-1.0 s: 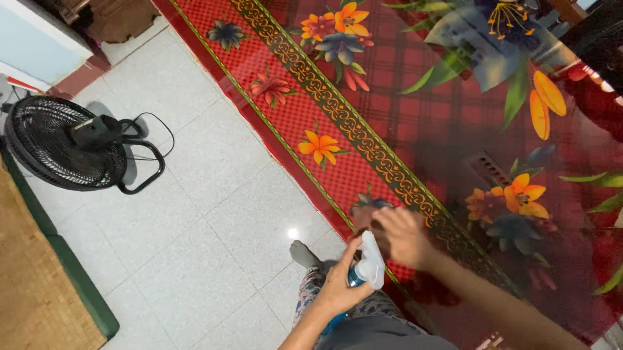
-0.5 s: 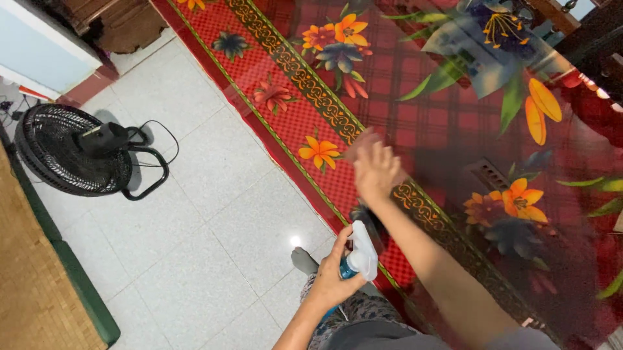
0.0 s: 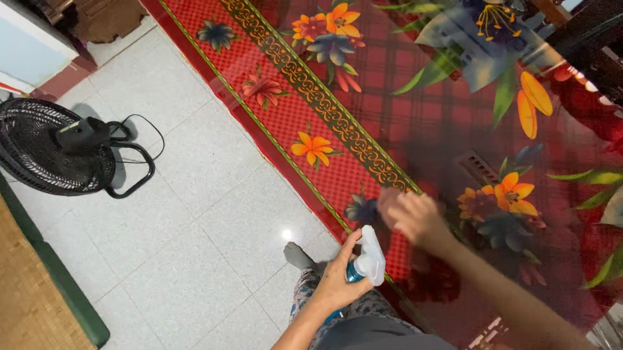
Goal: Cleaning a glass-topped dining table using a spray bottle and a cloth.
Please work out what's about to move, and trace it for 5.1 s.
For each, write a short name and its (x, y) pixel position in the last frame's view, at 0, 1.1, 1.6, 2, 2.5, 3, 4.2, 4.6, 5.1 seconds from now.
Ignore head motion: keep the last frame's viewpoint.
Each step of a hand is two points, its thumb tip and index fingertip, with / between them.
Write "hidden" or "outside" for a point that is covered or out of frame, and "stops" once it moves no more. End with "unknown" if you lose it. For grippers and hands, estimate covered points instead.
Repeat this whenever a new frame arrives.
blue spray bottle with white nozzle: (356, 272) (319, 272) (329, 265) (342, 245) (332, 210) (343, 159) (357, 129) (351, 128) (346, 127)
small pinkish-brown cloth: (395, 205) (303, 191) (360, 219) (461, 159) (340, 168) (444, 123) (403, 81) (420, 128) (404, 58)
left hand: (373, 282)/(359, 230) (338, 274)/(318, 228) (347, 269)/(328, 221) (362, 250)/(346, 202) (347, 221)/(347, 169) (361, 171)/(366, 129) (375, 139)/(376, 100) (370, 138)/(366, 98) (365, 137)/(358, 99)
right hand: (399, 224)/(394, 208) (304, 208)/(295, 194) (351, 243)/(346, 223) (439, 157)/(450, 146) (337, 187)/(338, 165) (431, 120)/(447, 111) (391, 93)/(409, 77) (405, 136)/(419, 114) (393, 71)/(409, 63)

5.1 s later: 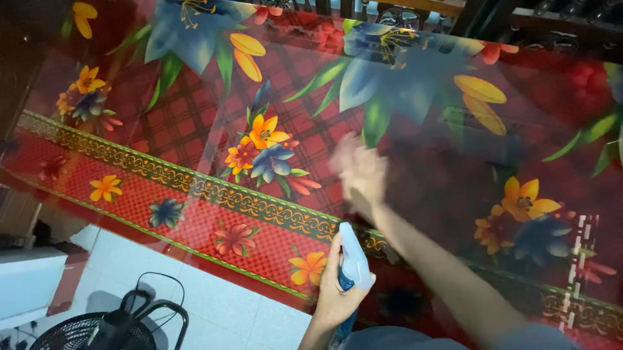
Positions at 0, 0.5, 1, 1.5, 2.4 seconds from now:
small pinkish-brown cloth: (350, 156) (456, 151) (331, 161) (387, 116) (327, 202)
right hand: (349, 173)/(358, 157) (433, 163)/(435, 152) (338, 176)/(339, 162) (381, 135)/(383, 124) (332, 220)/(326, 204)

